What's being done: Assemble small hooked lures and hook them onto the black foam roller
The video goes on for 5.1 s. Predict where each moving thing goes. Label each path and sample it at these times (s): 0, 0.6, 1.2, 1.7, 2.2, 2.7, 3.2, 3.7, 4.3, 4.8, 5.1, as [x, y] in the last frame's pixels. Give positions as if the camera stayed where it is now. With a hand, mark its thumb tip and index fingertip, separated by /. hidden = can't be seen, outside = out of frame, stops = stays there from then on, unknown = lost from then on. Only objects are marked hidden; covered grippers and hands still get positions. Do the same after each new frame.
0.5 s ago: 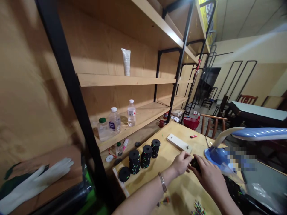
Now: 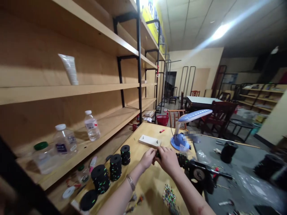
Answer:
left hand: [158, 148]/[158, 153] [156, 146]/[157, 153] [157, 147]/[156, 154] [158, 147]/[156, 152] [153, 179]/[150, 179] [156, 159]/[161, 156] [177, 168]/[183, 165] [175, 165]/[180, 164] [156, 153]/[158, 150] [162, 159]/[157, 145] [164, 164]/[157, 144]
right hand: [156, 156]/[156, 149] [155, 157]/[157, 150] [156, 157]/[157, 150] [156, 157]/[157, 150] [188, 165]/[188, 156] [183, 169]/[180, 162] [190, 172]/[191, 181] [191, 174]/[190, 176] [190, 172]/[187, 168] [185, 169]/[183, 159] [180, 170]/[176, 166]

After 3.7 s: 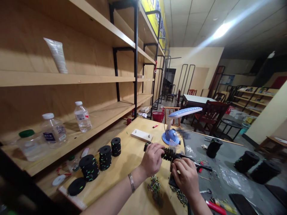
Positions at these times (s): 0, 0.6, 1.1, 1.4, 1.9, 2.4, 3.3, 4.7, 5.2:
black foam roller with colorful lures: [161, 152] [160, 151] [158, 151] [158, 150] [159, 150] [160, 151] [129, 137] [125, 139] [125, 138]
left hand: [160, 156]/[166, 155] [145, 145]/[147, 143] [150, 151]/[146, 138] [152, 156]/[146, 137] [150, 149]/[147, 138] [149, 143]/[147, 145] [123, 127]/[120, 128] [128, 133]/[127, 127] [128, 135]/[126, 129]
right hand: [174, 165]/[173, 166] [174, 163]/[172, 159] [170, 160]/[169, 151] [165, 161]/[162, 157] [166, 158]/[167, 143] [174, 159]/[169, 148] [138, 146]/[139, 138] [124, 146]/[128, 140] [124, 147]/[127, 140]

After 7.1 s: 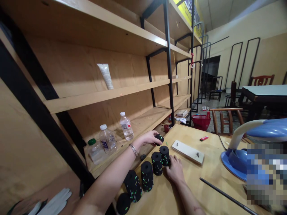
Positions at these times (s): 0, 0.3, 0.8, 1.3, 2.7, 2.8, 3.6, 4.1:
short stack of black foam discs: [159, 139] [156, 141] [147, 145] [109, 195] [123, 203] [122, 203] [123, 203] [125, 201]
left hand: [163, 145]/[162, 137] [158, 148]/[160, 139] [148, 155]/[151, 141] [108, 209]/[115, 184] outside/[124, 179] outside/[122, 179] outside/[116, 185] [125, 214]/[120, 185]
right hand: [169, 167]/[168, 156] [170, 167]/[168, 156] [171, 165]/[170, 155] [179, 174]/[177, 163] [191, 203]/[186, 187] [191, 204]/[186, 188] [153, 201]/[156, 184] [149, 189]/[153, 183]

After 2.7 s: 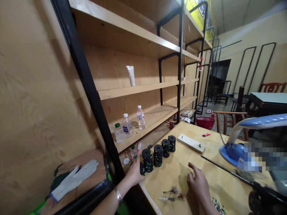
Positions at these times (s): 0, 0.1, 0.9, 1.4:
left hand: [143, 178]/[141, 154] [143, 178]/[140, 153] [141, 177]/[135, 158] [142, 177]/[137, 159]
right hand: [192, 172]/[189, 164] [192, 173]/[189, 164] [163, 170]/[165, 160] [159, 163]/[162, 160]

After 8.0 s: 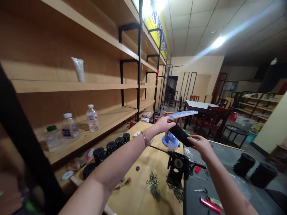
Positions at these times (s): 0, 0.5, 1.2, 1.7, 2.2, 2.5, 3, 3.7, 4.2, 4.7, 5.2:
black ribbed foam roller: [181, 135] [134, 137] [135, 140] [138, 141] [141, 143] [146, 144] [156, 149] [158, 150] [154, 148] stops
small black round nut: [138, 168] [138, 168] [138, 168] [138, 168] [138, 168] [138, 168] [138, 168] [138, 168] [138, 168] [138, 168] [140, 158]
left hand: [175, 125]/[176, 123] [127, 128]/[128, 127] [127, 132]/[127, 135] [130, 132]/[131, 134] [134, 134]/[136, 135] [138, 136]/[139, 137] [147, 139]/[146, 143] [148, 141]/[147, 143] [146, 141]/[148, 142] [143, 139]/[147, 143] [137, 170]/[136, 164]

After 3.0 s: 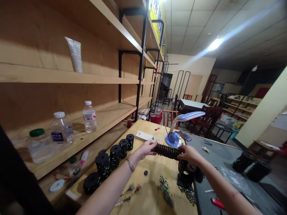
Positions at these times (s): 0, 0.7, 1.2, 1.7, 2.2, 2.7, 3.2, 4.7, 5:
small black round nut: [146, 173] [146, 173] [146, 173] [146, 173] [148, 161] [151, 151] hidden hidden hidden
left hand: [158, 142]/[157, 146] [159, 144]/[158, 146] [158, 144]/[157, 144] [154, 142]/[155, 145] [147, 176]/[146, 169] [154, 148]/[153, 147] [156, 148]/[156, 144] [156, 144]/[155, 145] [156, 143]/[155, 146]
right hand: [177, 156]/[177, 152] [182, 159]/[180, 150] [170, 158]/[168, 144] [157, 151]/[155, 144] [157, 151]/[155, 143] [156, 151]/[155, 143] [157, 151]/[155, 145] stops

